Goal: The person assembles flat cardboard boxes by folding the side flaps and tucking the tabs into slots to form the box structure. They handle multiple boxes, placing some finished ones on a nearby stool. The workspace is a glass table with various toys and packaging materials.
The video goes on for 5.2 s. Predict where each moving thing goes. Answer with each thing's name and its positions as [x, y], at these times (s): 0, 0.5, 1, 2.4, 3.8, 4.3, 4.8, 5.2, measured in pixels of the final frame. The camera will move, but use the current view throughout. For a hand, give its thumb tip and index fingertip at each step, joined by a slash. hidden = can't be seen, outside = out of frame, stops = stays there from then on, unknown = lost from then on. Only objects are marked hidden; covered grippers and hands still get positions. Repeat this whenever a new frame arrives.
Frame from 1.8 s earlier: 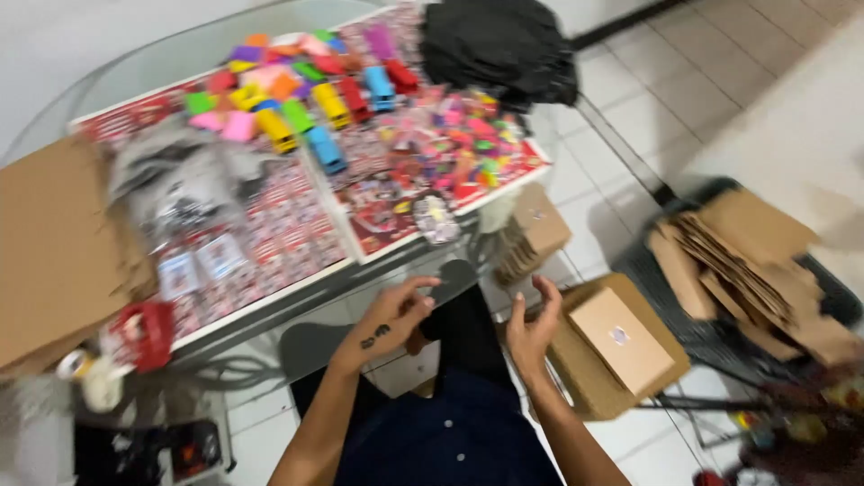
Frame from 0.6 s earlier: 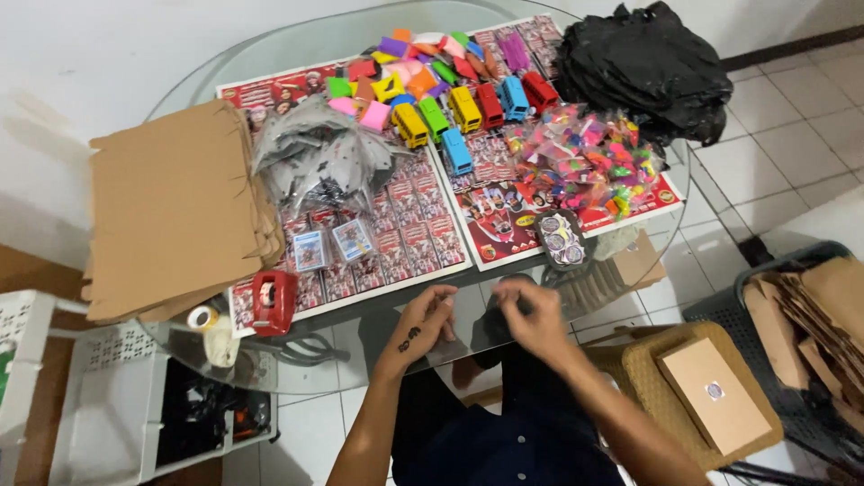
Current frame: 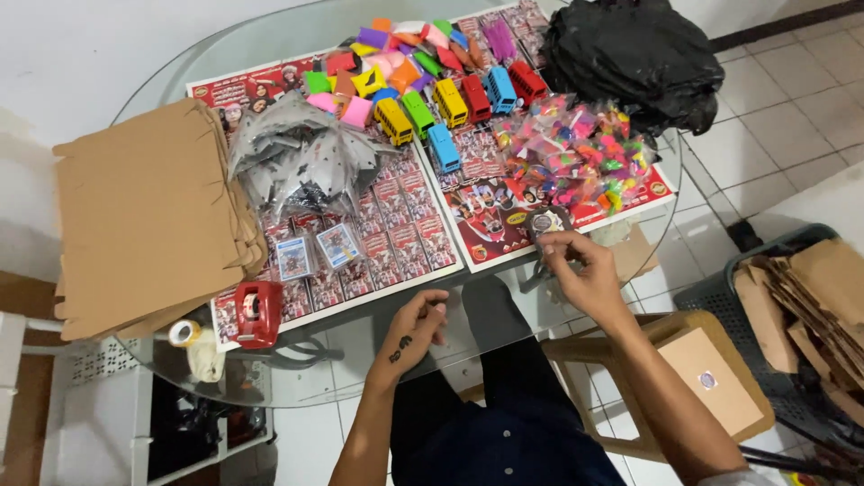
black tub with stickers: [549, 231] [549, 231] [549, 231] [543, 227] [523, 211] stops
left hand: [441, 305]/[448, 298] [440, 304]/[447, 295] [438, 301]/[443, 289] [440, 300]/[446, 289] [442, 301]/[444, 289] [365, 184]/[313, 152] [314, 160]/[306, 137] [337, 176]/[313, 134]
right hand: [548, 245]/[538, 238] [547, 283]/[537, 274] [530, 265]/[524, 250] [531, 251]/[567, 198] [438, 277]/[431, 262] [438, 277]/[432, 268] [444, 276]/[435, 267] [447, 275]/[437, 265]

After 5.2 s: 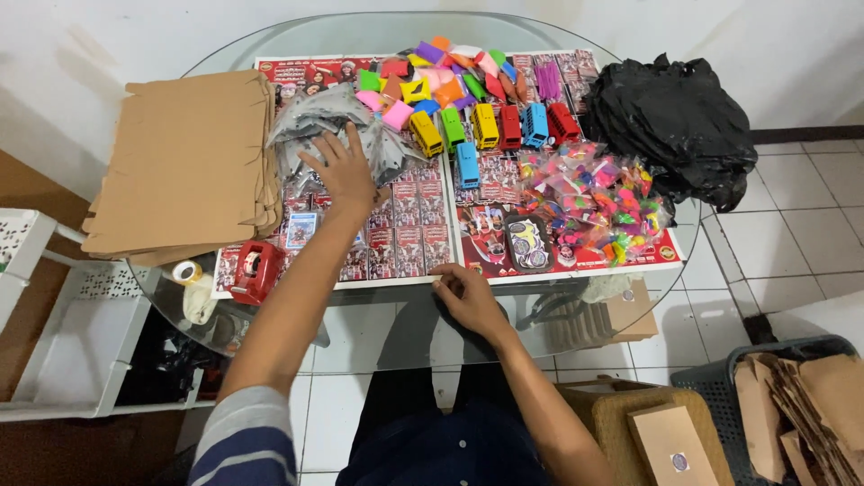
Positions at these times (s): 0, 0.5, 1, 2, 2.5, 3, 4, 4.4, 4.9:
flat brown cardboard box blank: [181, 161] [181, 161] [176, 161] [170, 162] [404, 304] [444, 341] [475, 335] [500, 369] [518, 336]
left hand: [361, 170]/[349, 127] [243, 224]/[226, 190] [242, 225]/[239, 200] [131, 125]/[134, 140] [540, 370]/[517, 352] [443, 359]/[434, 335] [387, 330]/[386, 333] [410, 333]/[382, 310] [408, 333]/[360, 276]
right hand: [436, 285]/[430, 273] [435, 283]/[429, 273] [435, 284]/[428, 274] [435, 280]/[430, 277] [548, 277]/[486, 278] [500, 329]/[485, 303] [543, 348]/[530, 314] [577, 373]/[567, 328] [595, 320]/[548, 301]

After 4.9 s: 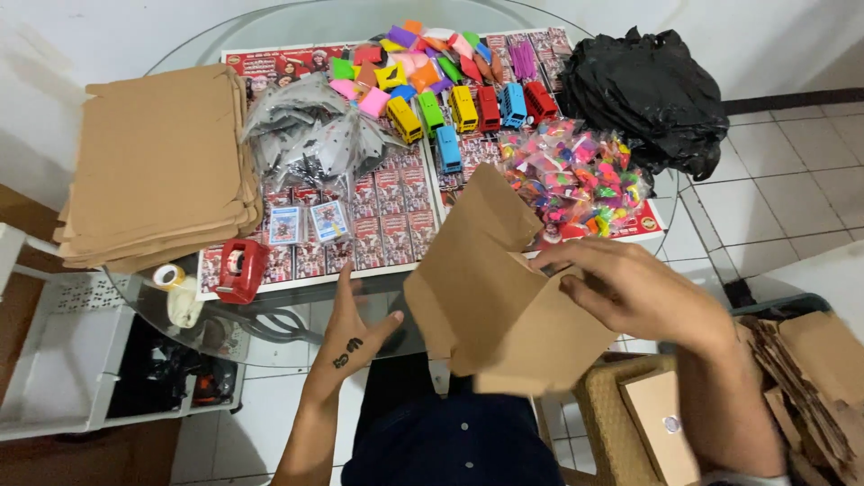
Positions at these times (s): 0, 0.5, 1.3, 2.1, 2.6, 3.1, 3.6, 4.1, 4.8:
black tub with stickers: [513, 221] [513, 221] hidden hidden [511, 213] [511, 218] [531, 227] [324, 307] [178, 277]
flat brown cardboard box blank: [506, 297] [528, 288] [476, 284] [451, 273] [432, 294] [429, 279] [448, 269] [429, 272] [429, 272]
left hand: [399, 312]/[346, 262] [463, 252]/[465, 241] [406, 298]/[408, 286] [381, 294]/[382, 278] [361, 317]/[351, 294] [359, 306]/[352, 282] [388, 290]/[360, 268] [321, 342]/[297, 279] [195, 293]/[140, 284]
right hand: [581, 281]/[534, 266] [579, 261]/[517, 254] [423, 287]/[440, 301] [411, 238]/[426, 253] [493, 237]/[505, 235] [499, 239]/[529, 205] [521, 253]/[555, 206] [337, 340]/[310, 268] [356, 286]/[350, 233]

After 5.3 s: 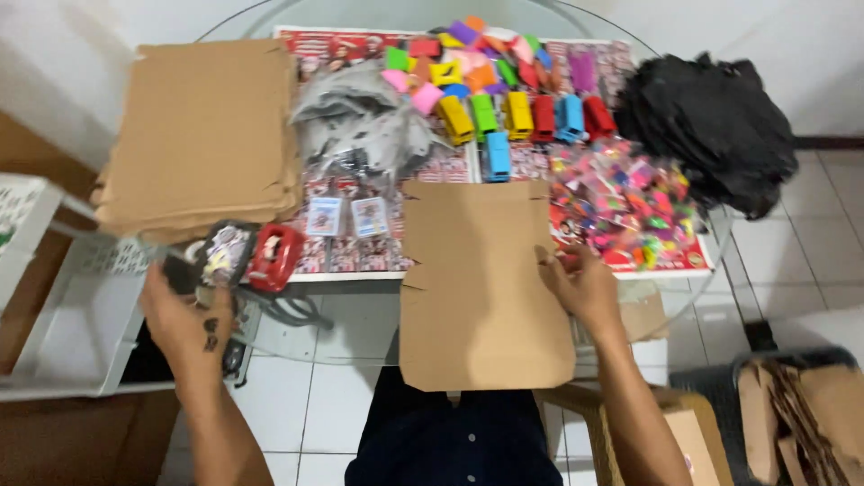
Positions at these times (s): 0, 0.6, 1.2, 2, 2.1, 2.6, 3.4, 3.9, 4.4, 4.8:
left hand: [219, 281]/[162, 257] [433, 275]/[402, 245] [521, 242]/[527, 224] [518, 233]/[520, 203] [520, 233]/[522, 203] [521, 234]/[530, 208] [516, 251]/[527, 230] [510, 227]/[513, 204] [512, 242]/[520, 216] [514, 291]/[517, 280]
right hand: [547, 259]/[562, 254] [529, 258]/[535, 239] [508, 272]/[526, 239] [513, 273]/[530, 255] [512, 272]/[529, 256] [515, 276]/[531, 255] [512, 280]/[531, 250] [514, 281]/[532, 262] [514, 279]/[531, 262] [519, 288]/[531, 263]

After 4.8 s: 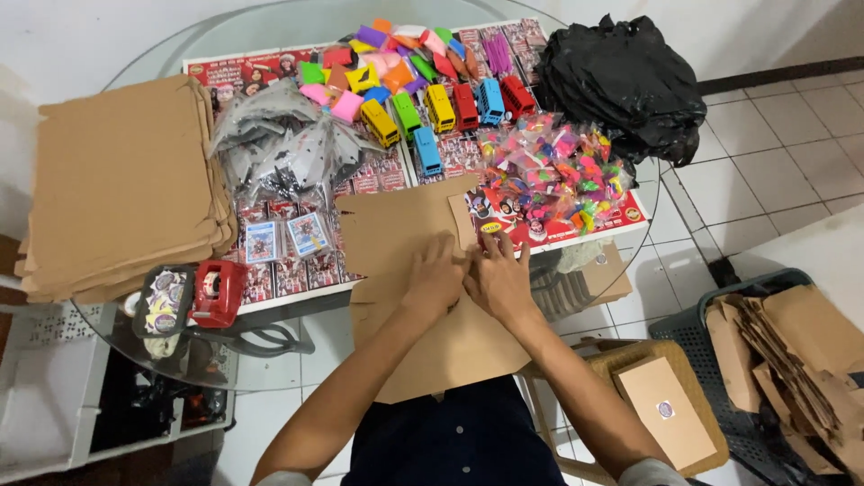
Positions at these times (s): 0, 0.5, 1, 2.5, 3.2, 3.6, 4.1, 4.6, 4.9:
left hand: [461, 281]/[463, 270] [371, 293]/[351, 277] [367, 279]/[341, 269] [368, 274]/[377, 264] [372, 280]/[377, 275] [375, 300]/[377, 299] [352, 299]/[341, 278] [369, 318]/[362, 303] [385, 325]/[379, 296]
right hand: [467, 277]/[475, 250] [452, 263]/[456, 218] [447, 267]/[443, 223] [370, 237]/[357, 222] [371, 233]/[358, 220] [371, 233]/[358, 220] [363, 245]/[370, 212] [381, 287]/[377, 260] [377, 277]/[381, 277]

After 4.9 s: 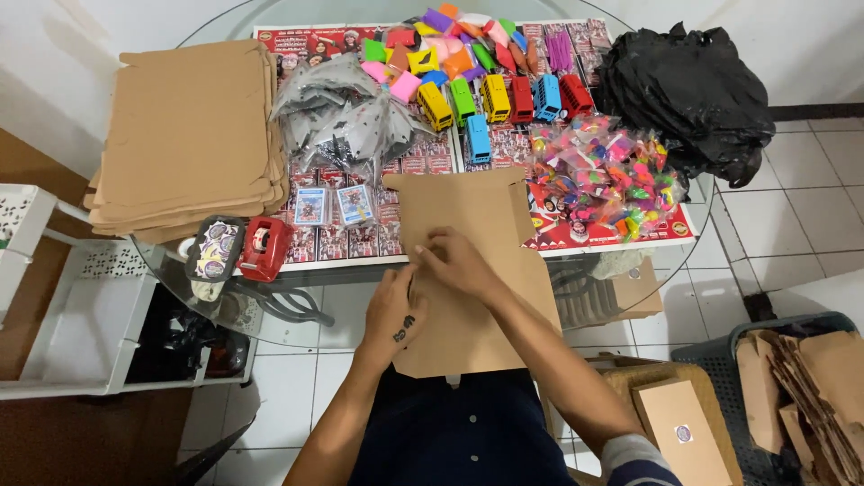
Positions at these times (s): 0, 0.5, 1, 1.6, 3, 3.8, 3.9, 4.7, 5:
flat brown cardboard box blank: [470, 273] [469, 273] [468, 272] [470, 271] [473, 262] [475, 265] [475, 266] [454, 264] [454, 258]
left hand: [420, 298]/[417, 270] [427, 286]/[411, 264] [409, 276]/[411, 267] [398, 292]/[384, 257] [428, 308]/[420, 274] [414, 361]/[421, 331] [412, 360]/[416, 332] [490, 295]/[494, 272] [478, 289]/[487, 253]
right hand: [417, 251]/[420, 252] [425, 269]/[421, 265] [427, 288]/[416, 280] [429, 285]/[416, 271] [440, 319]/[436, 280] [433, 319]/[432, 277] [435, 319]/[434, 278] [504, 299]/[517, 269] [476, 326]/[493, 285]

